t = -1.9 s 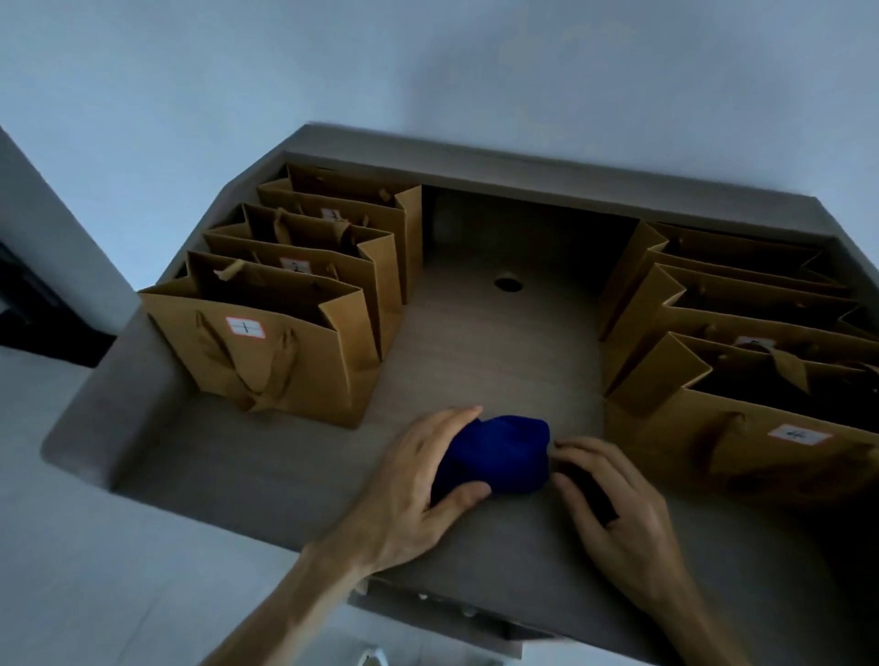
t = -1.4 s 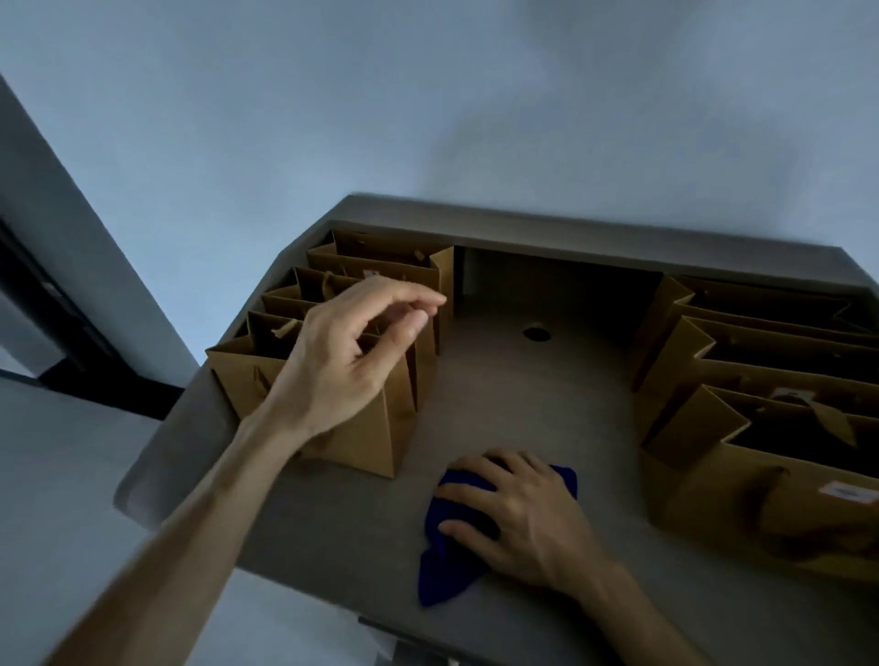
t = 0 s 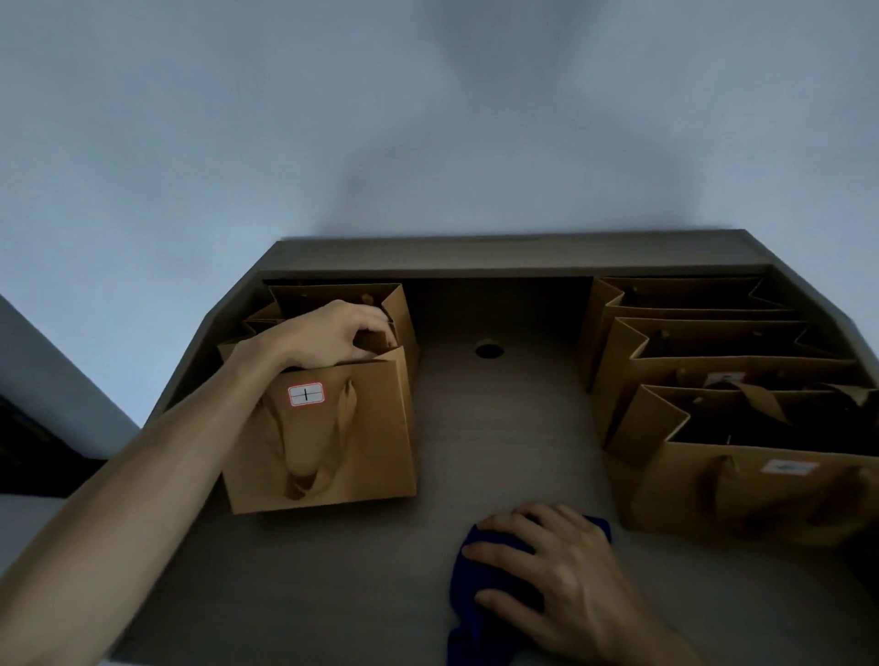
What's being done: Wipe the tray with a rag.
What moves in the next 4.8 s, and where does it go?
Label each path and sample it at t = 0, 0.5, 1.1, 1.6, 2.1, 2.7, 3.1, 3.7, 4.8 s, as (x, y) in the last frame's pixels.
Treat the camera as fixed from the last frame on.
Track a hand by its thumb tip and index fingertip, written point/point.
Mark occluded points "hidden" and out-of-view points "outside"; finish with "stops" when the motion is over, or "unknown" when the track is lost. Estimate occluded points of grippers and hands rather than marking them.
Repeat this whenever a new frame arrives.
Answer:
blue rag: (501, 588) (506, 587) (509, 588) (378, 596) (416, 570) (306, 508) (337, 443) (324, 529) (281, 447)
brown paper bag labeled 1: (319, 423) (489, 417) (530, 446) stops
brown paper bag labeled 2: (323, 346) (475, 347) (509, 356) stops
brown paper bag labeled 3: (336, 302) (477, 293) (519, 297) stops
left hand: (385, 358)/(396, 353) (548, 347)/(550, 344) (567, 351)/(572, 318) (340, 382)/(348, 366) (480, 586)/(461, 518) (345, 519)/(338, 476) (379, 434)/(370, 408) (378, 534)/(376, 495) (305, 444)/(297, 423)
right hand: (478, 593)/(463, 549) (482, 588)/(466, 544) (481, 603)/(464, 552) (341, 599)/(349, 529) (473, 384)/(458, 364) (401, 318)/(433, 290) (401, 321)/(430, 291) (402, 323)/(425, 297) (399, 324)/(422, 303)

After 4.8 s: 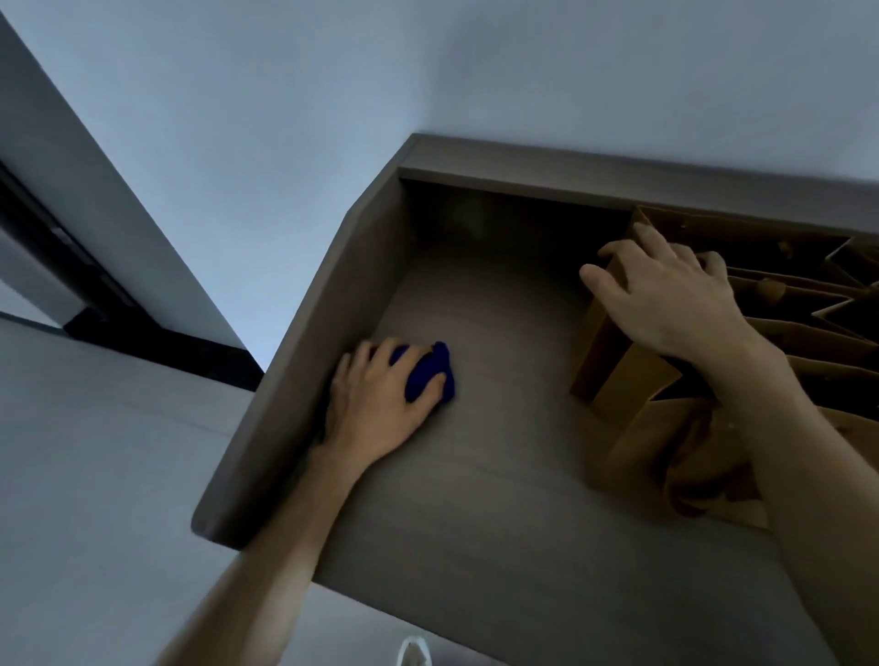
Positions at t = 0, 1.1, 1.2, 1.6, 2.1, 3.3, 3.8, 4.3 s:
blue rag: (408, 375) (435, 281) (446, 269) (494, 286) (468, 394) (729, 631) outside (729, 656)
left hand: (439, 378)/(423, 352) (474, 272)/(454, 254) (487, 262)/(464, 243) (551, 282)/(536, 254) (521, 405)/(509, 370) outside/(813, 624) outside/(737, 561) (684, 642)/(676, 582)
right hand: (587, 264)/(605, 241) (588, 265)/(600, 245) (587, 265)/(600, 244) (593, 265)/(603, 247) (591, 264)/(603, 244) outside outside/(784, 603) outside/(797, 612)

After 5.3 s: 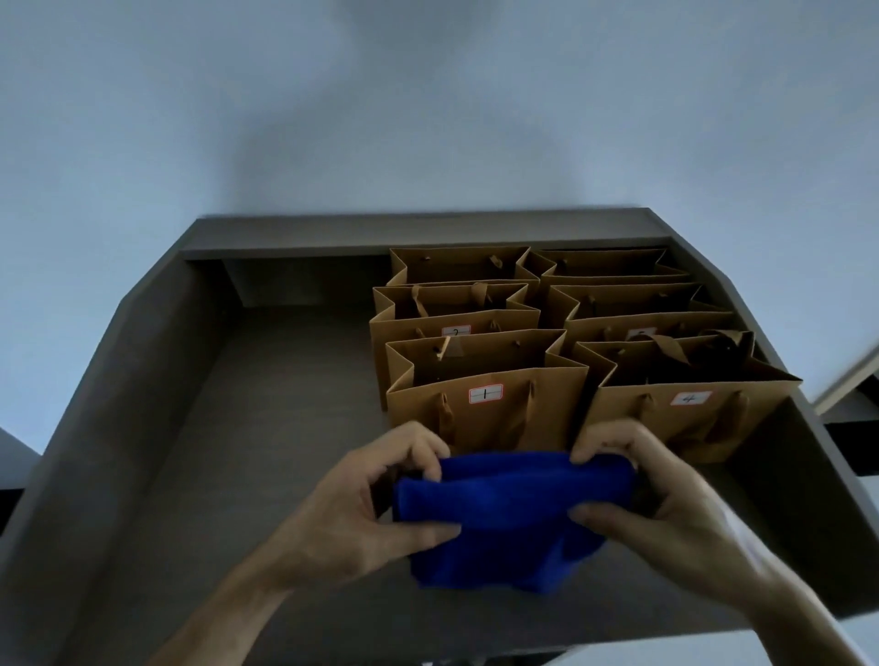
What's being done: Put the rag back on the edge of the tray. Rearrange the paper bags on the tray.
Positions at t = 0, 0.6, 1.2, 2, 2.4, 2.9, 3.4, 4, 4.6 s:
blue rag: (508, 515) (487, 199) (453, 131) (441, 204) stops
brown paper bag labeled 1: (483, 401) (483, 401) (483, 401) (483, 401) (483, 401) (485, 411) (482, 410) (323, 428) (233, 465)
left hand: (450, 521)/(448, 486) (406, 151)/(414, 113) (406, 138)/(402, 111) (404, 198)/(399, 175) (404, 209)/(413, 198) (447, 392)/(459, 368) (437, 348)/(453, 332) (251, 385)/(269, 376) (293, 294)/(303, 286)
right hand: (588, 507)/(579, 458) (576, 132)/(542, 130) (499, 125)/(498, 109) (484, 191)/(478, 173) (493, 206)/(485, 205) (515, 367)/(495, 348) (509, 343)/(493, 343) (340, 375)/(330, 370) (332, 370)/(313, 354)

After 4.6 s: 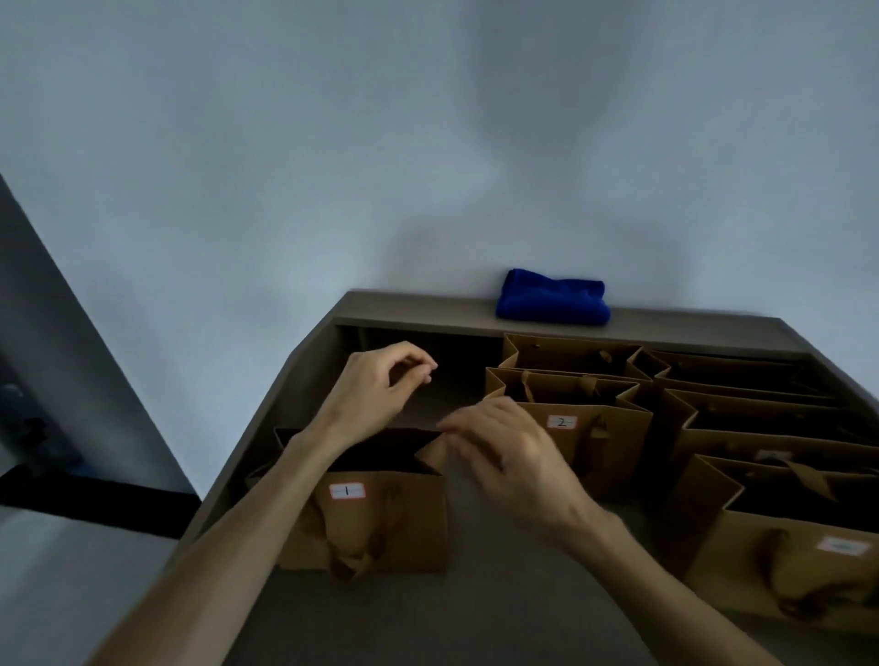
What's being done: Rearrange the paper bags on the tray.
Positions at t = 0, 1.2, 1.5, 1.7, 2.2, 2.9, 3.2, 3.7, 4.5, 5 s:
brown paper bag labeled 2: (567, 426) (459, 404) (370, 419) (375, 419) (368, 417) stops
brown paper bag labeled 3: (570, 360) (570, 360) (570, 360) (570, 360) (568, 393) (550, 399) (487, 379) (380, 369) (375, 363) (375, 363)
left hand: (427, 368)/(435, 362) (389, 346)/(405, 326) (338, 345)/(356, 331) (347, 353)/(363, 345) (516, 361)/(525, 349) (503, 349)/(515, 348) (430, 354)/(443, 352) (331, 364)/(345, 365) (570, 368)/(583, 362) (660, 380)/(684, 370)
right hand: (455, 441)/(439, 423) (476, 365)/(467, 360) (398, 410)/(391, 407) (410, 400)/(399, 396) (621, 380)/(611, 374) (603, 355)/(587, 350) (528, 357)/(514, 350) (428, 376)/(415, 367) (667, 393)/(641, 384) (781, 448)/(761, 442)

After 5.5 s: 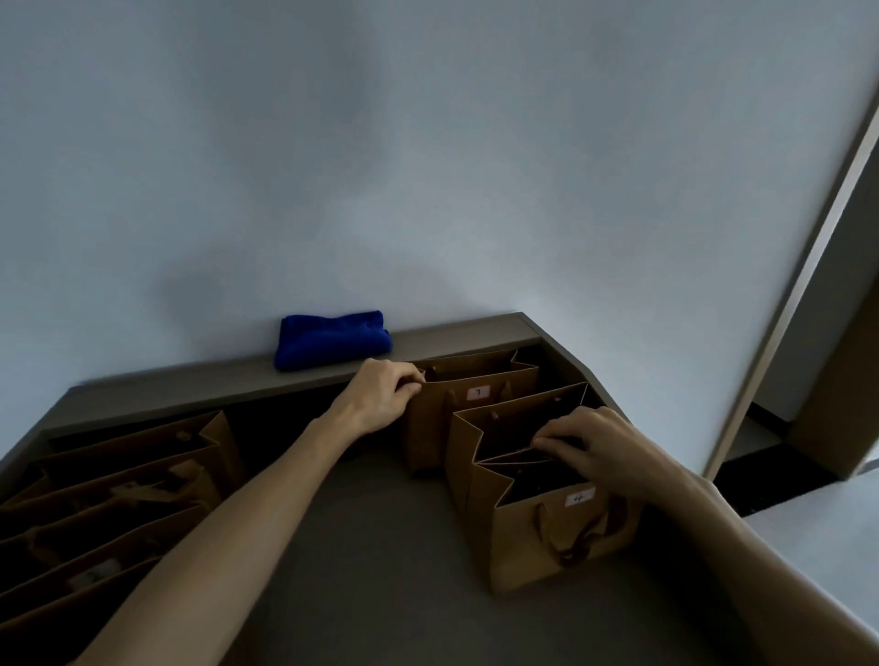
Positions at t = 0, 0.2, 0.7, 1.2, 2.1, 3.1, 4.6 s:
brown paper bag labeled 4: (560, 519) (560, 519) (560, 519) (560, 519) (560, 519) (560, 519) (405, 553)
brown paper bag labeled 5: (519, 446) (522, 446) (512, 442) (511, 415) (377, 396) (328, 502) (327, 459)
brown paper bag labeled 7: (470, 405) (445, 413) (343, 439) (333, 446) (322, 407) stops
left hand: (419, 383)/(426, 374) (392, 388)/(400, 378) (268, 418)/(276, 408) (318, 401)/(325, 389) (341, 348)/(346, 333) (301, 492)/(296, 475) (347, 471)/(355, 468)
right hand: (537, 443)/(527, 440) (534, 440)/(525, 438) (525, 429)/(512, 434) (534, 375)/(518, 381) (421, 334)/(404, 337) (414, 417)/(397, 414) (433, 446)/(421, 454)

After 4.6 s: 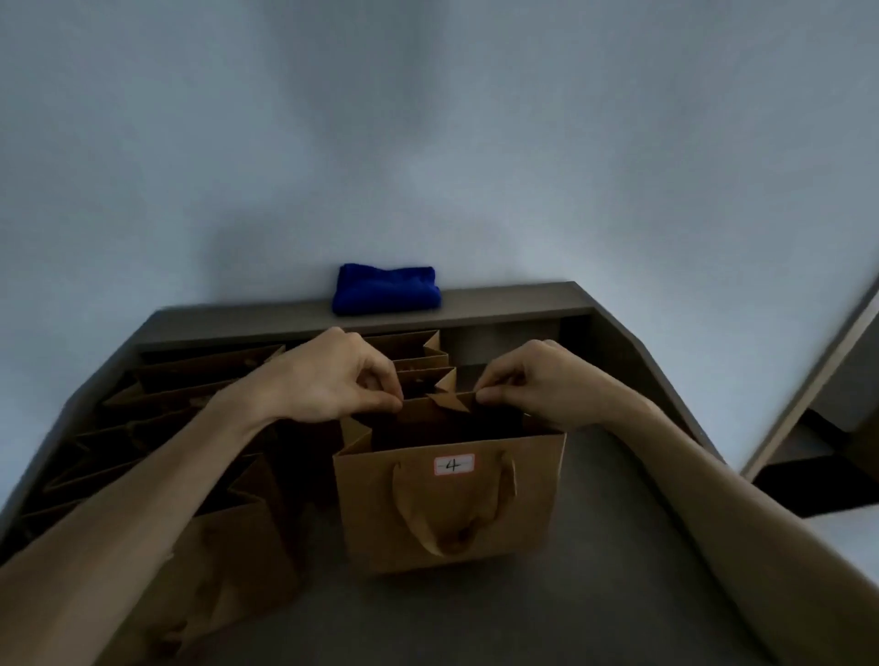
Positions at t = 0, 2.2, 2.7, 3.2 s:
brown paper bag labeled 4: (450, 483) hidden (377, 501) (361, 498)
brown paper bag labeled 5: (385, 391) hidden (350, 412) (352, 406)
left hand: (402, 404)/(410, 402) (124, 566)/(146, 560) (297, 577)/(309, 578) (301, 561)/(308, 553)

